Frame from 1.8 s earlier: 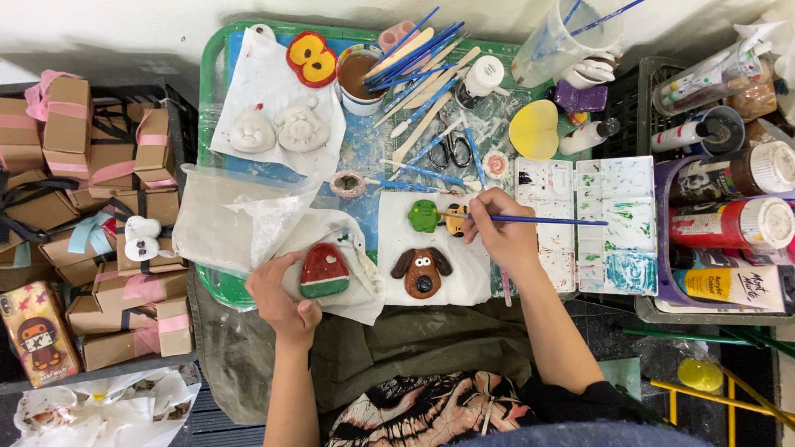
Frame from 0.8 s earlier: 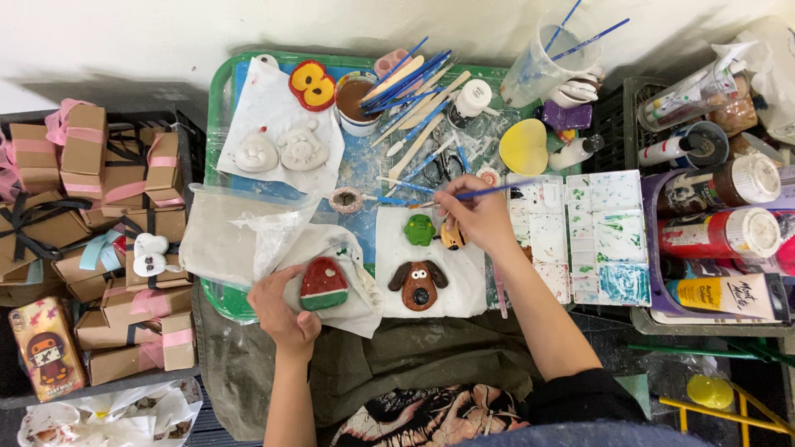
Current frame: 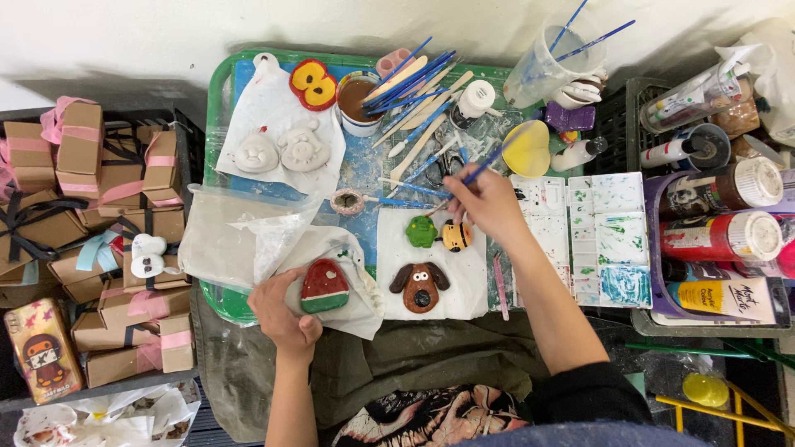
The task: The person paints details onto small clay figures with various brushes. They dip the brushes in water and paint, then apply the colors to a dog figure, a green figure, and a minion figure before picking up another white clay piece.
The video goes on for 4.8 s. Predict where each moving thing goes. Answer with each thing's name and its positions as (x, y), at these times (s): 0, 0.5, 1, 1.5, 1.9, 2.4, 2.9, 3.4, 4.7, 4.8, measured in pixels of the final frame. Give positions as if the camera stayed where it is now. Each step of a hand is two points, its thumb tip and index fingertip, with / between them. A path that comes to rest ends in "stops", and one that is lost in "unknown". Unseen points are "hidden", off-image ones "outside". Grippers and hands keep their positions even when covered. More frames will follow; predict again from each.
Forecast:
blue-handled flat paintbrush: (478, 171) (523, 227) (488, 273) (485, 286) (472, 292) (464, 309) (512, 275) (544, 282) (497, 297) (498, 295)
right hand: (448, 183)/(455, 193) (480, 218)/(480, 230) (445, 259)/(448, 255) (442, 267)/(448, 262) (437, 271)/(441, 265) (432, 279)/(435, 268) (469, 248)/(470, 243) (497, 244)/(490, 244) (456, 262)/(466, 262) (457, 261)/(467, 260)

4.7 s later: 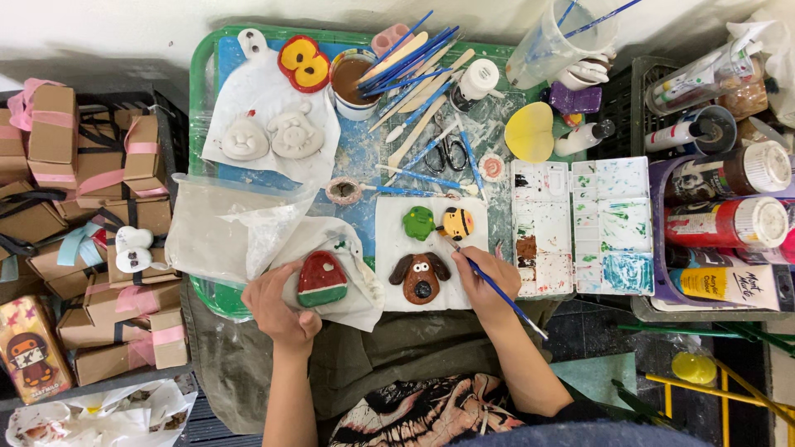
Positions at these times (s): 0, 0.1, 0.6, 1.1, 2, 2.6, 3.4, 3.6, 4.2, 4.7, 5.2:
blue-handled flat paintbrush: (497, 289) (498, 287) (522, 262) (488, 255) (538, 269) (540, 275) (529, 288) (546, 284) (535, 297) (521, 291) (535, 281)
left hand: (307, 310)/(286, 266) (307, 309)/(287, 266) (305, 307)/(287, 265) (303, 308)/(285, 265) (304, 303)/(287, 263) (309, 302)/(289, 262) (360, 284)/(360, 274) (366, 284)/(361, 272) (356, 288)/(352, 282) (360, 288)/(353, 281) (361, 294)/(357, 290)
right hand: (455, 253)/(466, 253) (456, 252)/(467, 251) (482, 235)/(480, 232) (456, 233)/(461, 235) (508, 245)/(510, 238) (530, 266)/(517, 269) (497, 268)/(501, 263) (513, 261)/(519, 261) (502, 262)/(507, 263) (487, 268)/(494, 262) (502, 263)/(505, 256)

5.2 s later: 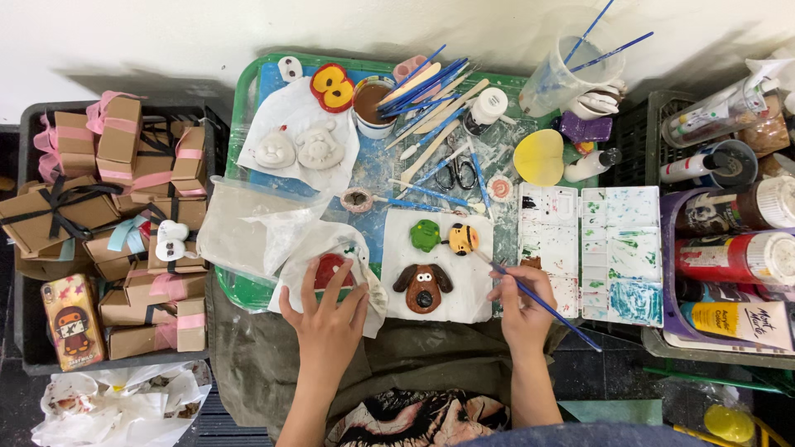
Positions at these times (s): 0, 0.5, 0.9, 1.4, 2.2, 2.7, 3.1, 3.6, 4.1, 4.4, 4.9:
blue-handled flat paintbrush: (538, 300) (481, 299) (483, 309) (493, 224) (513, 219) (502, 236) (498, 237) (495, 243) (532, 258) stops
small green clay figure: (425, 235) (425, 235) (425, 235) (425, 235) (425, 235) (411, 248) stops
left hand: (365, 296)/(362, 293) (364, 295)/(361, 292) (363, 297)/(359, 294) (363, 296)/(358, 294) (363, 296)/(358, 295) (364, 296)/(359, 293) (366, 294)/(357, 291) (401, 284)/(370, 253) (435, 257)/(405, 214) (430, 257)/(411, 209) (421, 263)/(406, 213)
right hand: (506, 280)/(509, 274) (451, 277)/(461, 276) (447, 273)/(458, 272) (473, 217)/(472, 216) (491, 213)/(485, 219) (488, 229)/(480, 235) (484, 230)/(476, 232) (477, 236)/(468, 237) (520, 246)/(509, 244) stops

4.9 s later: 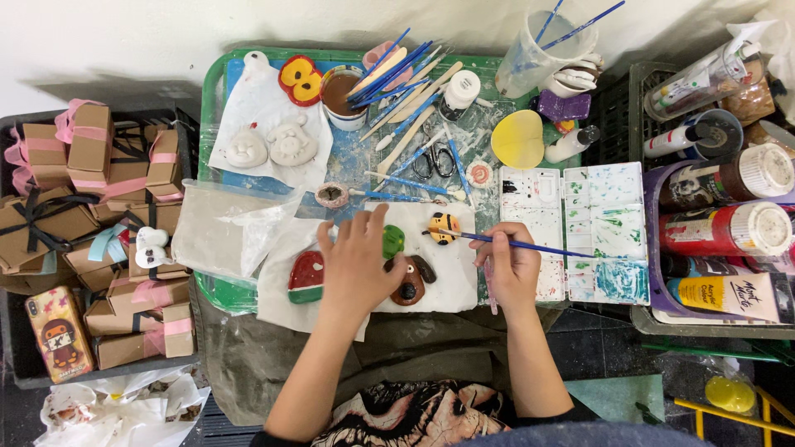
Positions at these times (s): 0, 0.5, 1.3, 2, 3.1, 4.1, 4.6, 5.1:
blue-handled flat paintbrush: (512, 243) (470, 236) (477, 239) (501, 247) (575, 262) (499, 259) (474, 247) (482, 277)
left hand: (399, 257)/(381, 207) (374, 271)/(359, 232) (382, 253)/(381, 239) (331, 280)/(324, 270) (324, 305)/(319, 295) (361, 309)/(359, 301) (359, 316)/(360, 302) (355, 322)/(348, 309)
right hand: (499, 234)/(489, 235) (453, 228)/(445, 230) (462, 229)/(453, 231) (495, 237)/(488, 235) (581, 267)/(583, 254) (483, 252)/(482, 254) (459, 243)/(452, 247) (456, 272)/(450, 272)

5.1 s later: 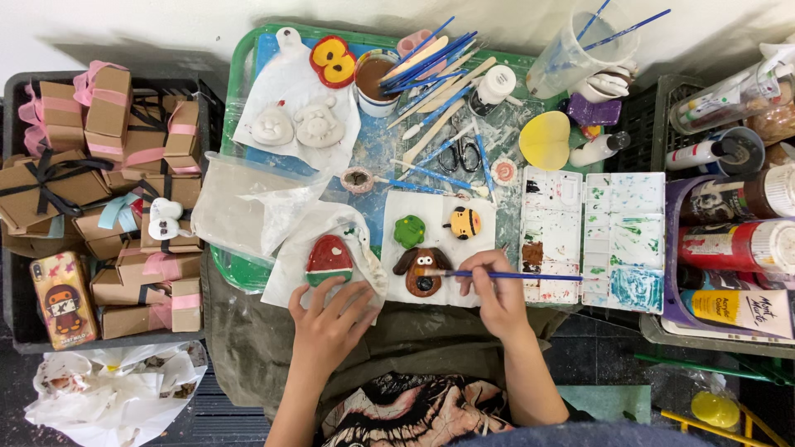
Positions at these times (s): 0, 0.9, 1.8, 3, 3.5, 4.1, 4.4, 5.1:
blue-handled flat paintbrush: (502, 274) (511, 257) (553, 260) (533, 265) (539, 264) (558, 261) (559, 261) (554, 257)
left hand: (371, 309)/(366, 295) (373, 315)/(367, 300) (364, 316)/(364, 299) (361, 299)/(359, 297) (358, 307)/(363, 295) (292, 278)/(285, 274) (290, 281)/(284, 281) (292, 282)/(287, 269)
right hand: (477, 267)/(469, 267) (494, 250)/(488, 251) (538, 245)/(531, 247) (546, 257)/(528, 264) (537, 255)/(527, 258) (553, 253)/(551, 250) (567, 257)/(551, 250) (561, 255)/(555, 253)

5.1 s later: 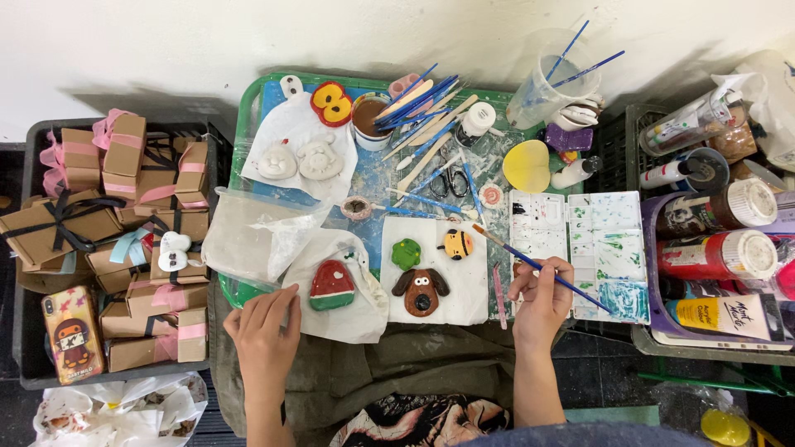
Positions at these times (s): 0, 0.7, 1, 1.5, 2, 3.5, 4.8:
blue-handled flat paintbrush: (543, 268) (536, 266) (537, 264) (541, 262) (559, 247) (388, 93) (400, 95)
right hand: (549, 267)/(544, 265) (543, 267)/(537, 264) (555, 267)/(541, 264) (558, 267)/(556, 267) (600, 258)/(591, 255) (384, 83)/(382, 87) (469, 220)/(466, 197)

